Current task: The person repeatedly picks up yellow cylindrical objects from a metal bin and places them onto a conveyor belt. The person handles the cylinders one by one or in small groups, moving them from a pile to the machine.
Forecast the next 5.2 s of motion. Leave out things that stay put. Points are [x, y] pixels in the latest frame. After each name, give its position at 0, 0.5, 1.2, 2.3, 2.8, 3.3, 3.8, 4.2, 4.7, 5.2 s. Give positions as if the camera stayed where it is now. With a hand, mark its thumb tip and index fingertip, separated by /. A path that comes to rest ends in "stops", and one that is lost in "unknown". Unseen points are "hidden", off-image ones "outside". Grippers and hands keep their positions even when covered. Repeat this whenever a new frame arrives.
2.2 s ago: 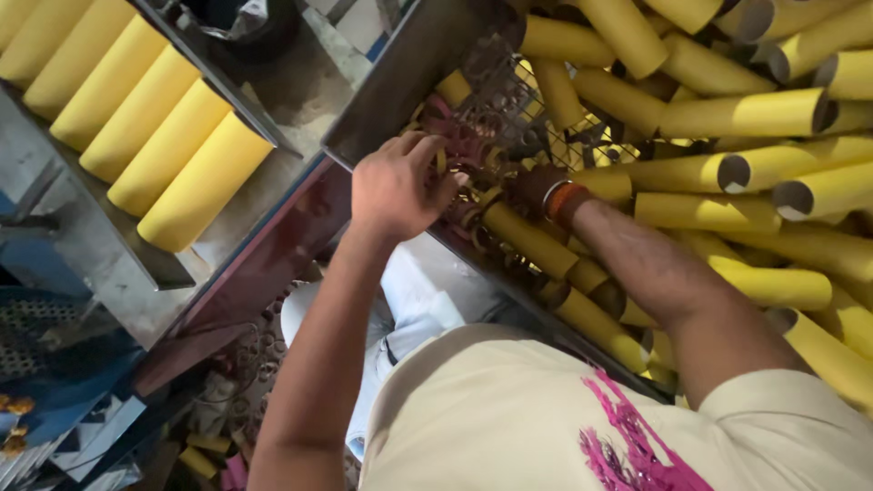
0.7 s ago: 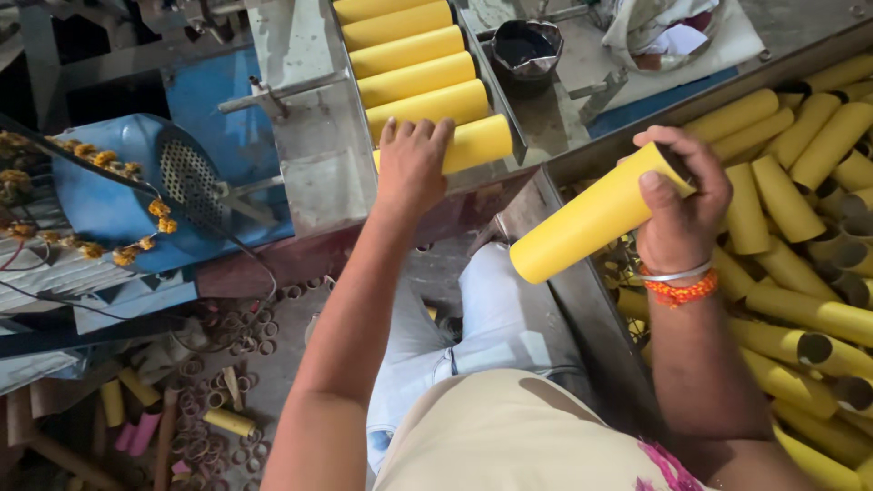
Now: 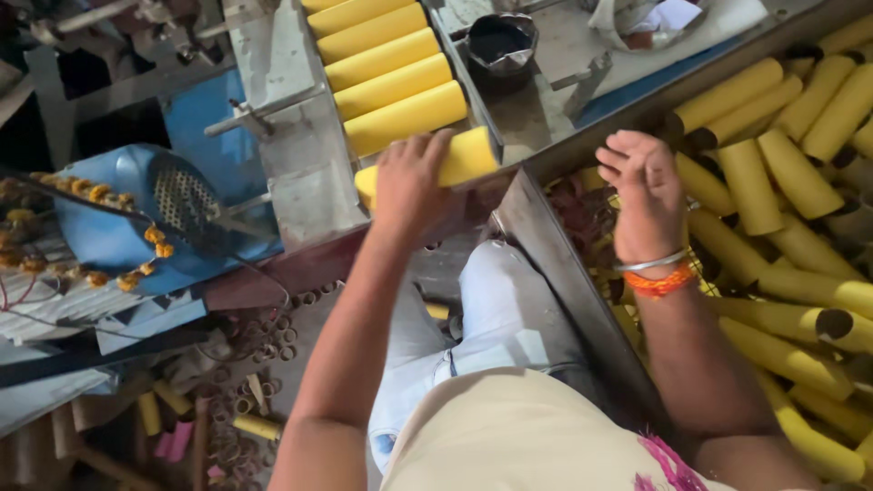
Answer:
yellow cardboard tube: [428, 166] [377, 95] stops
pair of yellow cardboard tubes: hidden [631, 252] [683, 273] [698, 290] [678, 168] [411, 128] [406, 130] [384, 80] stops
pair of yellow cardboard tubes: hidden hidden hidden hidden hidden hidden hidden [768, 153] [744, 159] [692, 176]
left hand: [450, 183]/[452, 129] [587, 202]/[591, 161] [612, 223]/[616, 199] [607, 229]/[611, 209] [609, 208]/[602, 139] [427, 178]/[382, 66] [442, 169]/[417, 88] [634, 249]/[644, 196] [625, 237]/[616, 213] [630, 231]/[628, 189]
right hand: [631, 158]/[623, 144] [640, 250]/[648, 233] [728, 269]/[734, 258] [703, 276]/[743, 285] [728, 191]/[773, 154] [441, 96]/[442, 83] [582, 176]/[587, 169] [648, 260]/[667, 248] [805, 200]/[816, 206] [710, 203]/[719, 196]

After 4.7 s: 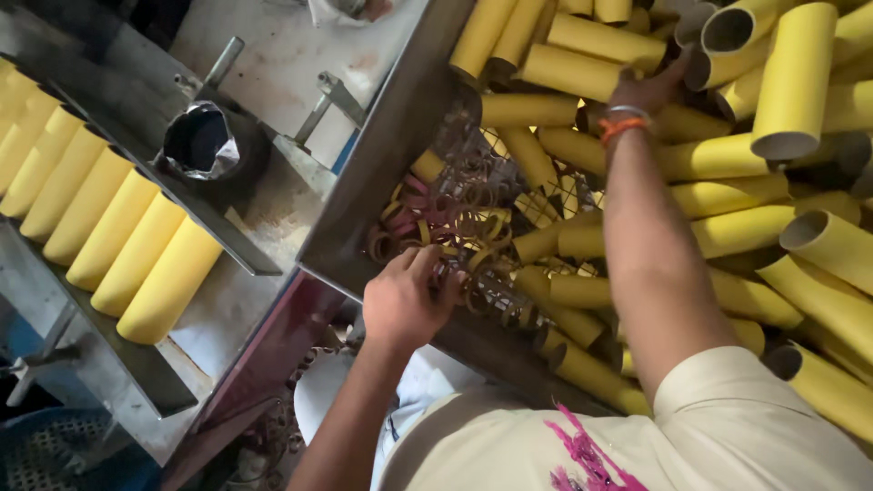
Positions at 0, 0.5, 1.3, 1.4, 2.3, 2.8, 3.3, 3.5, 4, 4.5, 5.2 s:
pair of yellow cardboard tubes: [557, 90] [499, 160] [181, 315] [192, 304] [115, 259] stops
pair of yellow cardboard tubes: hidden hidden hidden hidden [504, 171] [499, 185] [510, 169] [508, 168] [509, 165] [505, 149] [190, 254]
left hand: [458, 274]/[439, 251] [457, 269]/[433, 227] [262, 316]/[167, 269] [264, 306]/[171, 265] [424, 256]/[397, 230] [417, 255]/[397, 241] [416, 257]/[399, 255] [416, 260]/[397, 254] [410, 262]/[392, 257] [415, 259]/[395, 255] [257, 299]/[96, 240]
right hand: [661, 65]/[683, 53] [565, 129]/[571, 117] [253, 266]/[240, 251] [341, 250]/[328, 235] [540, 155]/[536, 150] [535, 166]/[525, 149] [553, 189]/[549, 168] [550, 187]/[546, 169] [551, 179]/[548, 171] [542, 146]/[534, 143] [197, 212]/[166, 181]

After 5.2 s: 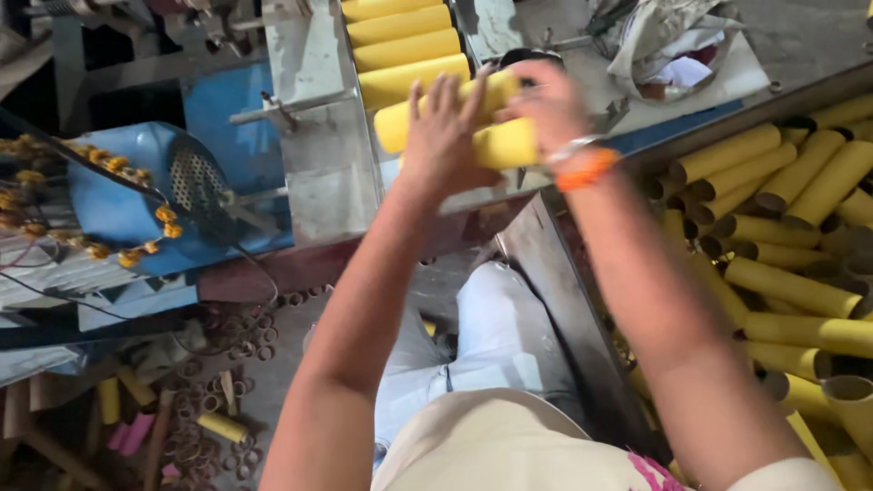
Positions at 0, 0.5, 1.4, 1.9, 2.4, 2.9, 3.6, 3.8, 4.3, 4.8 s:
pair of yellow cardboard tubes: [464, 127] [429, 127] [416, 67] stops
pair of yellow cardboard tubes: hidden hidden [713, 288] [696, 283] [719, 191] [458, 140] [465, 84] stops
pair of yellow cardboard tubes: hidden hidden hidden [648, 213] [648, 213] [648, 213] [627, 208] [649, 218] [690, 168] [688, 187]
left hand: [499, 186]/[482, 66] [459, 162]/[442, 82] [630, 250]/[627, 226] [628, 240]/[628, 228] [634, 244]/[624, 147] [461, 194]/[430, 111] [610, 242]/[597, 213] [605, 245]/[590, 221] stops
right hand: [511, 104]/[510, 71] [650, 185]/[652, 170] [679, 233]/[671, 225] [575, 295]/[579, 287] [778, 195]/[781, 174] [483, 119]/[494, 112] [606, 235]/[620, 207] [596, 208]/[600, 190] [695, 195]/[684, 184] [719, 207]/[704, 196]

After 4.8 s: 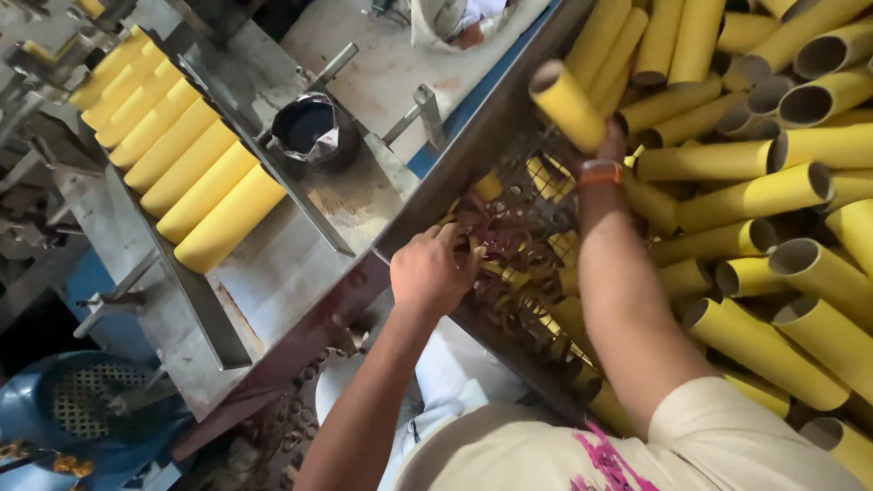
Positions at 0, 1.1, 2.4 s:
pair of yellow cardboard tubes: [570, 108] [564, 189] [177, 283]
left hand: [482, 253]/[459, 237] [480, 239]/[442, 181] [387, 270]/[357, 233]
right hand: [615, 107]/[596, 102] [591, 163]/[599, 129] [540, 300]/[529, 283]

